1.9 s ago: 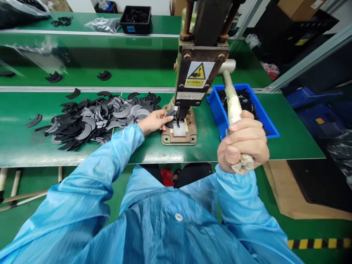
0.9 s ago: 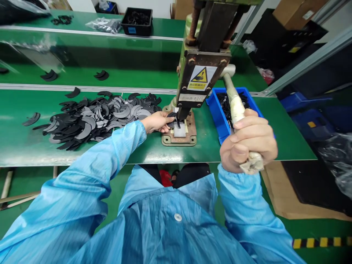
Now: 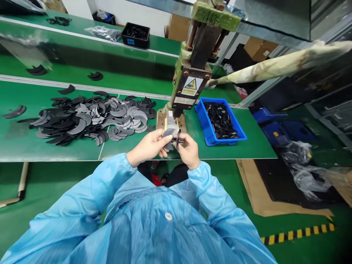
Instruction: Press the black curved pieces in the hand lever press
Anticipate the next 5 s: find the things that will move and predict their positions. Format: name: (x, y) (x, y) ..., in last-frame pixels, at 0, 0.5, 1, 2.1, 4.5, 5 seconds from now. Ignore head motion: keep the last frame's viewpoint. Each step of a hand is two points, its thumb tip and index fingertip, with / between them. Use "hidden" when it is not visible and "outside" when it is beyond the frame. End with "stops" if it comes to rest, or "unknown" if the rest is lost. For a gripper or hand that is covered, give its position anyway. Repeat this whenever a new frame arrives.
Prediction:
gray-black curved piece: (169, 135) (173, 142) (174, 140) (140, 111) (120, 75) (120, 75)
left hand: (176, 136)/(167, 140) (182, 140)/(171, 145) (181, 139)/(171, 144) (145, 110)/(139, 112) unknown
right hand: (173, 143)/(174, 137) (175, 147)/(176, 144) (178, 146)/(177, 142) (196, 138)/(196, 134) (190, 139)/(191, 138) (190, 139)/(192, 138)

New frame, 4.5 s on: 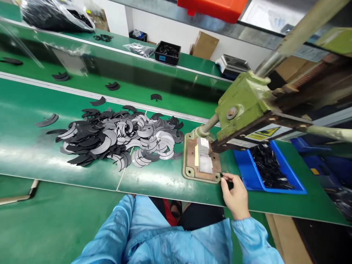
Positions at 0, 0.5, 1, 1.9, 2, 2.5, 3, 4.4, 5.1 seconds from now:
right hand: (222, 179)/(223, 176) (222, 179)/(223, 176) (221, 178)/(221, 175) (224, 178)/(223, 175) (224, 179)/(223, 176) (224, 178)/(223, 176) (226, 180)/(223, 178) (261, 172)/(276, 163) (263, 159)/(268, 158)

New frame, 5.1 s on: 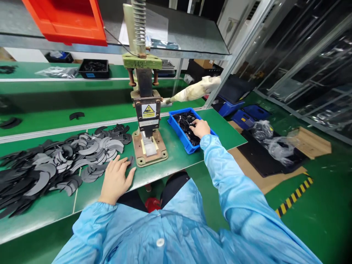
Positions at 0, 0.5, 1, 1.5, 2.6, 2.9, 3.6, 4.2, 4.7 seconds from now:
tape-wrapped press lever: (195, 90) (195, 90) (195, 90) (195, 90) (176, 125) stops
thin black plastic clip: (193, 125) (193, 139) (161, 174) (152, 157) (147, 142) (147, 141) (147, 141) hidden hidden
gray-black curved piece: hidden hidden hidden hidden hidden hidden (113, 184) (141, 146) (144, 142)
left hand: (134, 169)/(132, 163) (132, 168)/(130, 162) (158, 179)/(159, 173) (145, 157)/(145, 155) (137, 144)/(139, 140) (124, 163)/(122, 156) (115, 197)/(125, 186) (142, 141)/(136, 146) (147, 139)/(143, 139)
right hand: (190, 125)/(194, 123) (193, 137)/(191, 133) (167, 174)/(164, 170) (175, 156)/(175, 145) (177, 150)/(181, 154) stops

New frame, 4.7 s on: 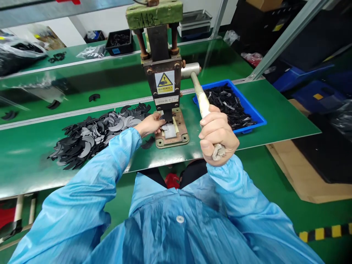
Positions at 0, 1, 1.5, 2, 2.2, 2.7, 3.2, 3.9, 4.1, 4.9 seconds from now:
tape-wrapped press lever: (204, 105) (202, 104) (200, 102) (199, 103) (200, 103) (199, 103) (198, 100) (238, 28) stops
gray-black curved piece: (164, 125) (167, 124) (167, 124) (167, 124) (167, 124) (167, 124) (167, 124) (176, 147) stops
gray-black curved piece: (148, 143) (152, 151) (142, 144) (156, 123) (158, 121) (159, 121) (159, 123) (153, 153) (154, 156) (164, 156)
left hand: (168, 122)/(164, 121) (158, 165)/(154, 150) (142, 147)/(144, 144) (162, 121)/(158, 125) (163, 121)/(159, 125) (164, 121)/(160, 125) (164, 121)/(161, 125) (164, 149)/(159, 153) (168, 151)/(162, 155) (167, 150)/(160, 157)
right hand: (200, 140)/(204, 144) (198, 141)/(204, 143) (199, 138)/(204, 142) (199, 139)/(204, 142) (199, 140)/(204, 142) (199, 141)/(205, 142) (205, 132)/(209, 129) (164, 154)/(167, 147) (166, 154)/(169, 150) (172, 157)/(170, 155)

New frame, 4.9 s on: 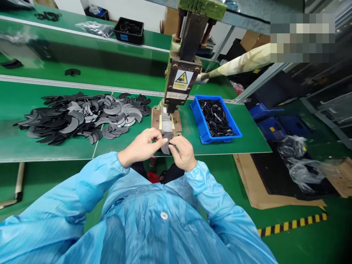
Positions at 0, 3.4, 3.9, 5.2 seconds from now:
tape-wrapped press lever: (256, 59) (256, 59) (256, 59) (208, 105)
thin black plastic clip: hidden (220, 128) (180, 147) (168, 116)
left hand: (168, 140)/(159, 145) (160, 152)/(156, 156) (172, 153)/(175, 145) (159, 119)/(163, 118)
right hand: (170, 147)/(168, 145) (213, 128)/(216, 122) (179, 151)/(184, 137) (204, 135)/(206, 139)

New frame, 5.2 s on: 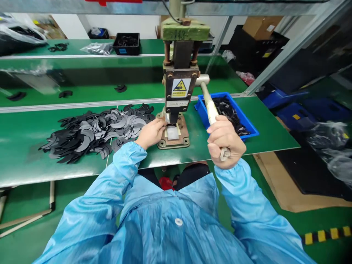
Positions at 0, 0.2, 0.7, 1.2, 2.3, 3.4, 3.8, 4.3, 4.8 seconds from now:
gray-black curved piece: hidden hidden (135, 141) (155, 162) (148, 139) (168, 125) (168, 127) (170, 125) (170, 125)
left hand: (163, 127)/(167, 125) (138, 132)/(141, 128) (141, 150)/(139, 140) (151, 169)/(156, 157) (145, 142)/(149, 137) (172, 120)/(164, 124) (174, 124)/(167, 124) (169, 132)/(170, 131) (136, 164)/(128, 150)
right hand: (210, 145)/(213, 148) (208, 144)/(211, 147) (203, 145)/(206, 138) (204, 142)/(210, 143) stops

